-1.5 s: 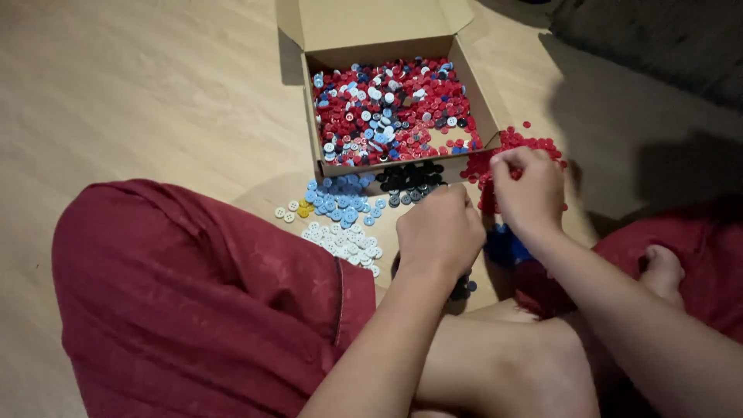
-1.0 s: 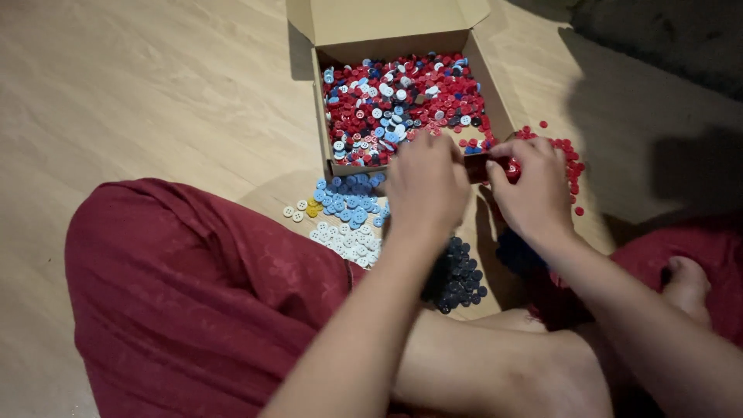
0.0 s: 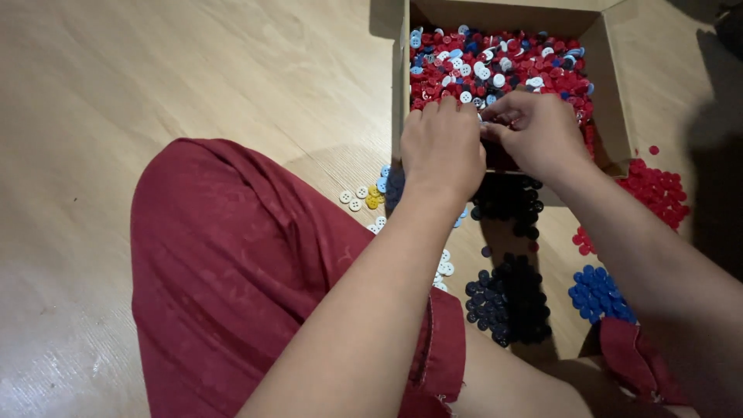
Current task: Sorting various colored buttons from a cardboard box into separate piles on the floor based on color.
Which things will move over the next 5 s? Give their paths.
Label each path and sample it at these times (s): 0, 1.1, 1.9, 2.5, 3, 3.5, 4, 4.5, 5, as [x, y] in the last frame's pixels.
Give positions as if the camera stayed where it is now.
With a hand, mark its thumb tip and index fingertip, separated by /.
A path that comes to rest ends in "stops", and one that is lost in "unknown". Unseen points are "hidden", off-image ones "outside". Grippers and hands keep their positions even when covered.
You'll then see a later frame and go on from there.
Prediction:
dark blue button: hidden [580, 152] [584, 227] hidden hidden hidden hidden hidden hidden
left hand: [472, 139]/[468, 123] [578, 164]/[582, 149] [586, 232]/[578, 230] [574, 230]/[568, 231] [577, 223]/[570, 229] [591, 234]/[582, 242] [579, 230]/[577, 240] [560, 224]/[572, 219] [545, 296]/[546, 286]
right hand: [485, 132]/[485, 111] [588, 171]/[587, 141] [580, 232]/[575, 216] [626, 296]/[625, 283] [680, 227]/[664, 213] [635, 227]/[626, 217] [688, 223]/[694, 225] [655, 211]/[645, 193] [643, 215]/[634, 199]

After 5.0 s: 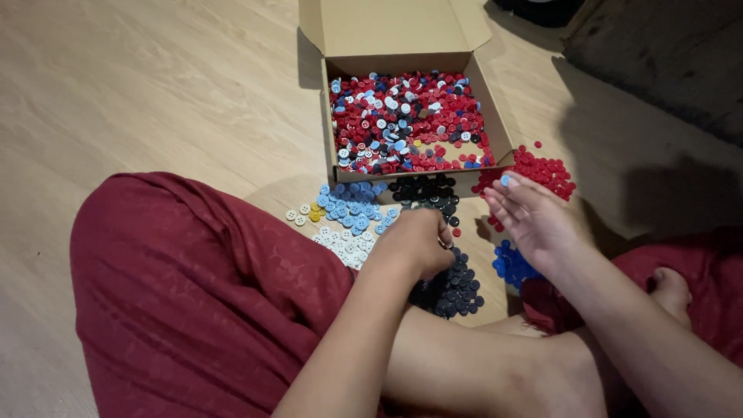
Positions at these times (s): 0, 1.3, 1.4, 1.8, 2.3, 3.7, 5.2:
light blue button: [506, 180] hidden hidden hidden hidden hidden [455, 189]
left hand: [449, 258]/[450, 252] [362, 196]/[381, 198] [352, 195]/[367, 193] [404, 157]/[401, 157] [398, 164]/[394, 158] [476, 206]/[488, 197] [448, 190]/[450, 178]
right hand: [507, 182]/[506, 175] [456, 200]/[459, 192] [458, 199]/[461, 192] [464, 200]/[464, 192] [458, 204]/[455, 195] [472, 182]/[460, 187] [531, 184]/[478, 175]

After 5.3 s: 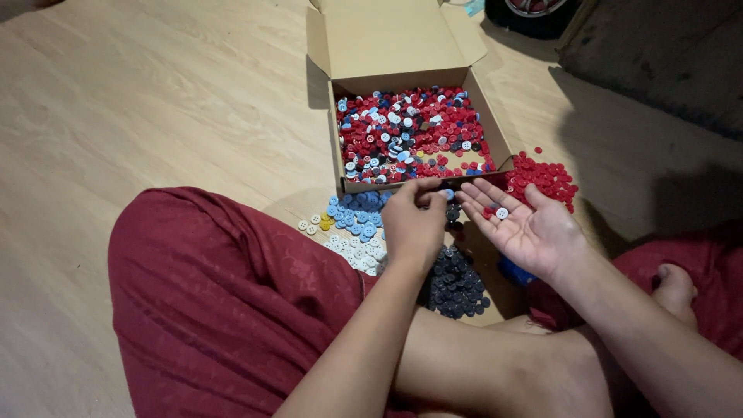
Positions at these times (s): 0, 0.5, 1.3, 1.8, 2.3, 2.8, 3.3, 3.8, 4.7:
white button: [502, 214] [502, 210] hidden hidden hidden hidden [506, 203] [494, 204] [473, 204]
pair of red buttons: [488, 212] [488, 209] hidden hidden [480, 221] [492, 216] [503, 211] [497, 215] [481, 218]
left hand: [441, 196]/[441, 184] [375, 202]/[358, 198] [461, 210]/[457, 211] [465, 214]/[467, 213] [469, 209]/[465, 212] [442, 189]/[455, 191] [413, 158]/[406, 141] [486, 195]/[475, 178] [464, 208]/[467, 197]
right hand: [530, 185]/[478, 179] [512, 182]/[476, 179] [470, 210]/[464, 178] [470, 207]/[463, 174] [470, 206]/[459, 170] [508, 192]/[503, 170] [503, 195]/[493, 175] [489, 201]/[484, 174] [524, 170]/[464, 184]

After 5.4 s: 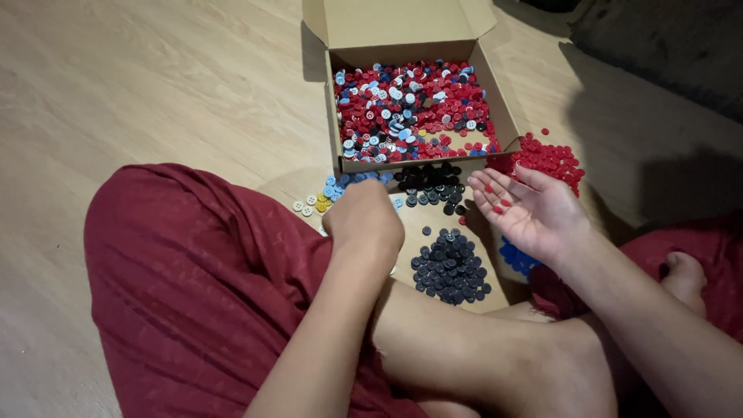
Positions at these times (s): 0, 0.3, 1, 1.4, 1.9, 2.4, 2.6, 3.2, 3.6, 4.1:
pair of red buttons: [502, 207] [500, 204] [528, 205] [543, 206] hidden hidden hidden hidden hidden hidden
left hand: [380, 220]/[380, 222] [377, 229]/[375, 226] [419, 182]/[420, 182] [407, 140]/[406, 138] [405, 153]/[387, 140] [398, 153]/[391, 153] [398, 149]/[394, 149] [404, 147]/[386, 133] [433, 154]/[386, 103] [398, 162]/[404, 124]
right hand: [517, 169]/[486, 172] [514, 166]/[486, 167] [535, 165]/[549, 168] [547, 179]/[540, 174] [557, 169]/[569, 149] [561, 158]/[555, 156] [567, 156]/[572, 147] [556, 150]/[568, 140] [524, 146]/[531, 129] [509, 151]/[517, 131]

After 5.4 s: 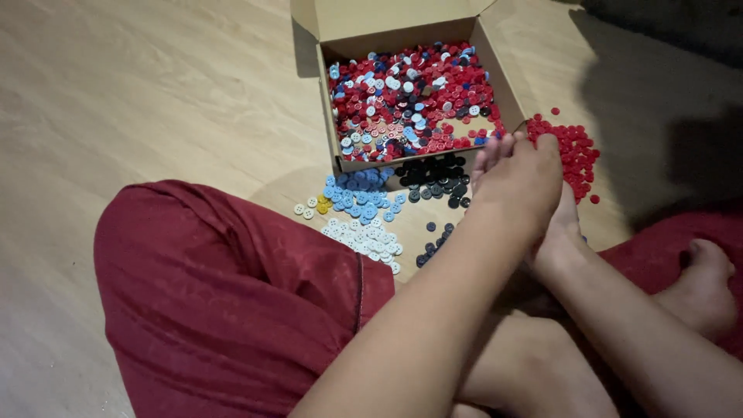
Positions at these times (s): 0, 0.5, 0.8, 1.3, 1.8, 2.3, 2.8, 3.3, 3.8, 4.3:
handful of mixed buttons: hidden hidden hidden hidden hidden hidden [475, 227] [470, 212] [468, 206] [443, 202]
dark blue button: hidden hidden hidden hidden hidden hidden hidden [478, 200] [483, 192] [521, 241]
left hand: [536, 164]/[543, 156] [535, 172]/[538, 157] [551, 185]/[553, 176] [515, 146]/[507, 151] [492, 148]/[521, 156] [487, 133]/[513, 143] [462, 177]/[469, 193] [468, 177]/[488, 178] [461, 172]/[490, 159] [416, 166]/[444, 156]
right hand: [527, 111]/[516, 127] [539, 138]/[541, 155] [535, 147]/[545, 166] [528, 131]/[536, 179] [456, 167]/[470, 208] [474, 165]/[477, 202] [553, 142]/[532, 141] [545, 151]/[529, 147] [506, 172]/[500, 160] [526, 252]/[518, 232]

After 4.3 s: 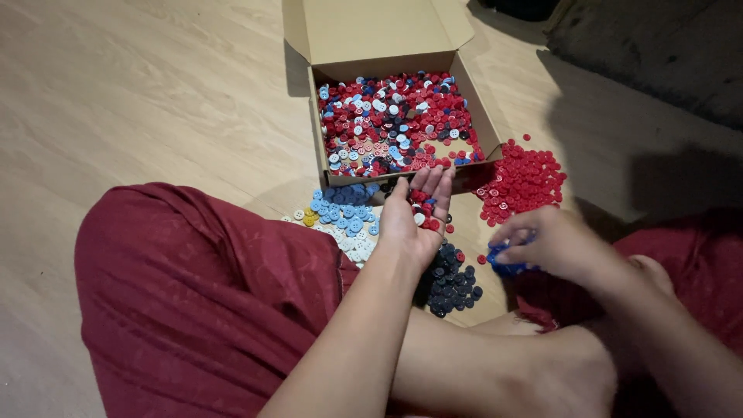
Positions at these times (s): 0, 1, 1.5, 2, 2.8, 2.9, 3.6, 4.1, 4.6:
red button: [482, 259] [502, 202] hidden hidden hidden hidden hidden hidden hidden
red button: [460, 257] [460, 257] [460, 253] [503, 188] hidden hidden hidden hidden hidden
left hand: [400, 179]/[427, 170] [402, 184]/[426, 175] [403, 184]/[422, 177] [412, 184]/[421, 190] [376, 187]/[383, 196] [393, 191]/[394, 199] [325, 176]/[322, 185] [338, 190]/[346, 192] [338, 195]/[348, 195]
right hand: [502, 260]/[494, 242] [503, 205]/[501, 198] [469, 257]/[461, 247] [501, 194]/[504, 187] [458, 228]/[456, 221] [458, 226]/[455, 223] [407, 213]/[399, 200] [387, 238]/[387, 227] [378, 231]/[383, 226]

